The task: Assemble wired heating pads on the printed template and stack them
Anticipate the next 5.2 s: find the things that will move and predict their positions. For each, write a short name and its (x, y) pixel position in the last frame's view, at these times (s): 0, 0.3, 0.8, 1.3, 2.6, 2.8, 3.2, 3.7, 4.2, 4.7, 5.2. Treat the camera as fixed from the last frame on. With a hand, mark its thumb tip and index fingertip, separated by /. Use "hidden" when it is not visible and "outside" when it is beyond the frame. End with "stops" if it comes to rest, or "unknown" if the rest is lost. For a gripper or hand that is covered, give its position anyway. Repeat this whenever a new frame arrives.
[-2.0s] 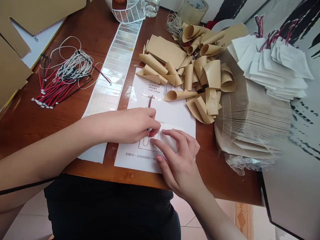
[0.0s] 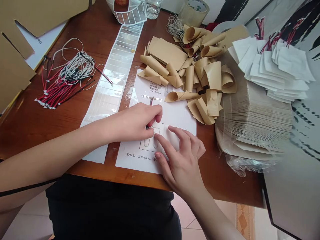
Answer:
left hand: (150, 130)/(155, 124) (151, 131)/(156, 126) (149, 134)/(156, 129) (153, 124)/(157, 120) (149, 124)/(154, 119) (148, 125)/(153, 120) (145, 122)/(151, 118) (148, 118)/(152, 116) (153, 103)/(153, 105) (154, 104)/(153, 107) (152, 109)/(153, 112)
right hand: (158, 150)/(155, 136) (160, 149)/(155, 137) (167, 149)/(162, 135) (162, 146)/(162, 131) (163, 130)/(151, 127) (164, 128)/(150, 129) (162, 131)/(149, 131) (158, 137)/(155, 140) (159, 132)/(156, 133) (156, 132)/(154, 134) (159, 129)/(156, 132)

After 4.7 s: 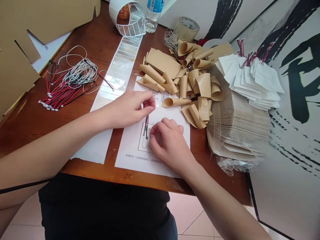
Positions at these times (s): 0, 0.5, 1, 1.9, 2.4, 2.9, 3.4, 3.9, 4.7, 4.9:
white heating wire with red and black leads: (146, 126) (147, 126) (147, 135) stops
left hand: (153, 108)/(152, 111) (151, 113)/(151, 116) (147, 124)/(148, 127) (147, 126)/(148, 127) (147, 127)/(148, 128) (148, 127)/(148, 128) (146, 125)/(147, 126) (141, 126)/(143, 132) (142, 129)/(143, 134) (142, 130)/(143, 133)
right hand: (154, 134)/(152, 137) (157, 132)/(154, 135) (167, 127)/(160, 126) (167, 128)/(161, 127) (167, 128)/(161, 128) (160, 133)/(155, 133) (159, 131)/(158, 133) (167, 125)/(164, 125) (187, 111)/(188, 112) (183, 113)/(184, 112)

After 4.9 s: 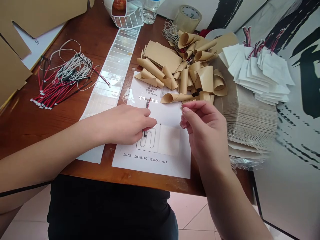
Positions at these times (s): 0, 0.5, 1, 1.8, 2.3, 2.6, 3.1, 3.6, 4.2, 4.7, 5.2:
white heating wire with red and black leads: (145, 133) (145, 132) (145, 132) (144, 126) (144, 130) (144, 131) (144, 132) (144, 134) (144, 132) (144, 124) (144, 129)
left hand: (139, 128)/(141, 131) (138, 129)/(141, 132) (143, 128)/(141, 131) (143, 118)/(146, 120) (140, 129)/(141, 133) (138, 131)/(142, 134) (137, 131)/(143, 134) (142, 130)/(142, 134) (144, 131)/(144, 135) (144, 104)/(152, 105) (137, 128)/(142, 133)
right hand: (182, 109)/(183, 108) (168, 116)/(168, 114) (160, 123)/(159, 127) (144, 135)/(144, 139) (155, 129)/(156, 134) (157, 125)/(160, 131) (190, 106)/(195, 111) (169, 115)/(171, 122) (142, 140)/(143, 143) (142, 138)/(144, 143) (153, 131)/(155, 133)

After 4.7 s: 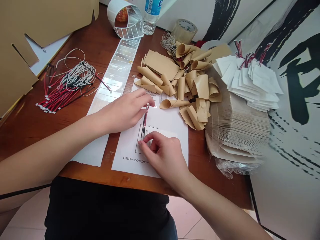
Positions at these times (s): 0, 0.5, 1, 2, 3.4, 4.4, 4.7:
white heating wire with red and black leads: (143, 129) (144, 133) (143, 134) (144, 136) (144, 124) (145, 128) (145, 127)
left hand: (144, 110)/(152, 111) (137, 132)/(142, 137) (137, 133)/(141, 138) (143, 133)/(139, 136) (143, 108)/(150, 103) (144, 111)/(147, 111) (144, 108)/(148, 110)
right hand: (142, 142)/(143, 147) (152, 135)/(155, 137) (178, 119)/(179, 123) (162, 127)/(162, 131) (144, 142)/(146, 148) (147, 142)/(145, 138) (149, 139)/(147, 129)

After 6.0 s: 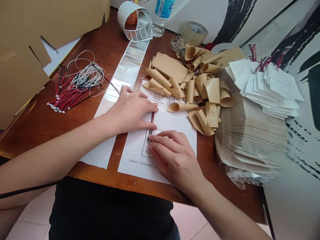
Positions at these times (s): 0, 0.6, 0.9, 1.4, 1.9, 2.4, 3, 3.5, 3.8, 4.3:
left hand: (157, 123)/(156, 115) (155, 127)/(159, 114) (153, 130)/(158, 112) (152, 133)/(159, 112) (152, 133)/(159, 112) (154, 129)/(159, 112) (154, 126)/(159, 113) (154, 132)/(159, 112) (153, 134)/(159, 112) (153, 139)/(159, 113)
right hand: (152, 144)/(148, 149) (152, 146)/(149, 151) (151, 147)/(149, 152) (159, 145)/(151, 148) (153, 148)/(148, 148) stops

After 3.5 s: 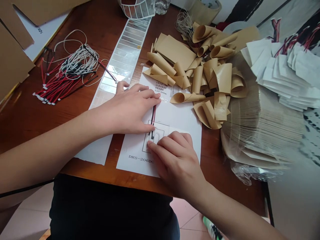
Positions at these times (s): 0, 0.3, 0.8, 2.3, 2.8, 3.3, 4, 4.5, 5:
left hand: (155, 125)/(161, 103) (154, 128)/(161, 103) (154, 133)/(161, 105) (155, 134)/(162, 104) (155, 134)/(162, 104) (154, 138)/(163, 103) (155, 139)/(164, 103) unknown
right hand: (154, 144)/(148, 147) (153, 145)/(147, 146) (153, 145)/(148, 147) (154, 146)/(153, 152) (154, 148)/(152, 153) (154, 148)/(152, 154) (162, 140)/(155, 142) (156, 150)/(152, 156) (153, 148)/(154, 152)

